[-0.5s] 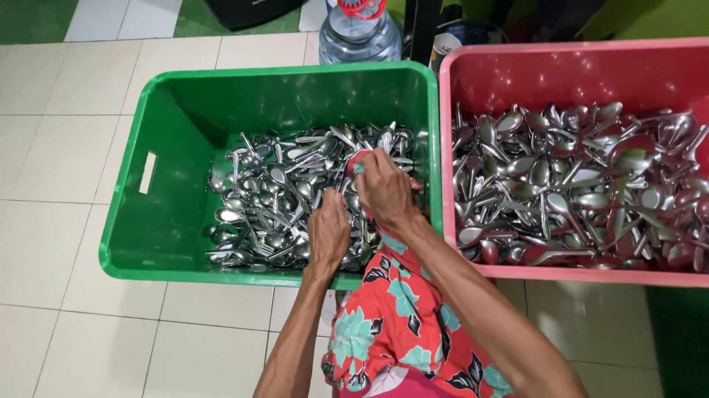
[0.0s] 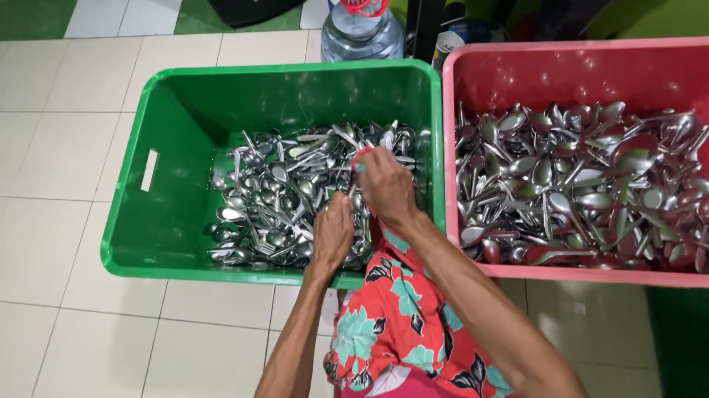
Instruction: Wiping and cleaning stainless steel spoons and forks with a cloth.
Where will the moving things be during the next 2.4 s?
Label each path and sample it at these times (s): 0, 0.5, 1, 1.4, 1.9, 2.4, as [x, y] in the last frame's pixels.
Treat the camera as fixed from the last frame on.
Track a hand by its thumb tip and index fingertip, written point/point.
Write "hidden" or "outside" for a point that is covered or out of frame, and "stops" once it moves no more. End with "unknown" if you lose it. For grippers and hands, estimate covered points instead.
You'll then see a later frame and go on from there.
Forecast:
large steel spoon: [350, 187] [347, 189] [347, 188] [353, 182] [343, 180] [352, 157]
left hand: [344, 199]/[350, 213] [341, 197]/[346, 211] [333, 195]/[346, 209] [334, 199]/[344, 214] [342, 188]/[339, 192] [371, 196]/[367, 187]
right hand: [368, 170]/[359, 161] [365, 179]/[358, 175] [369, 175]/[363, 169] [383, 159]/[379, 147] [368, 171]/[373, 169] [381, 158]/[382, 166]

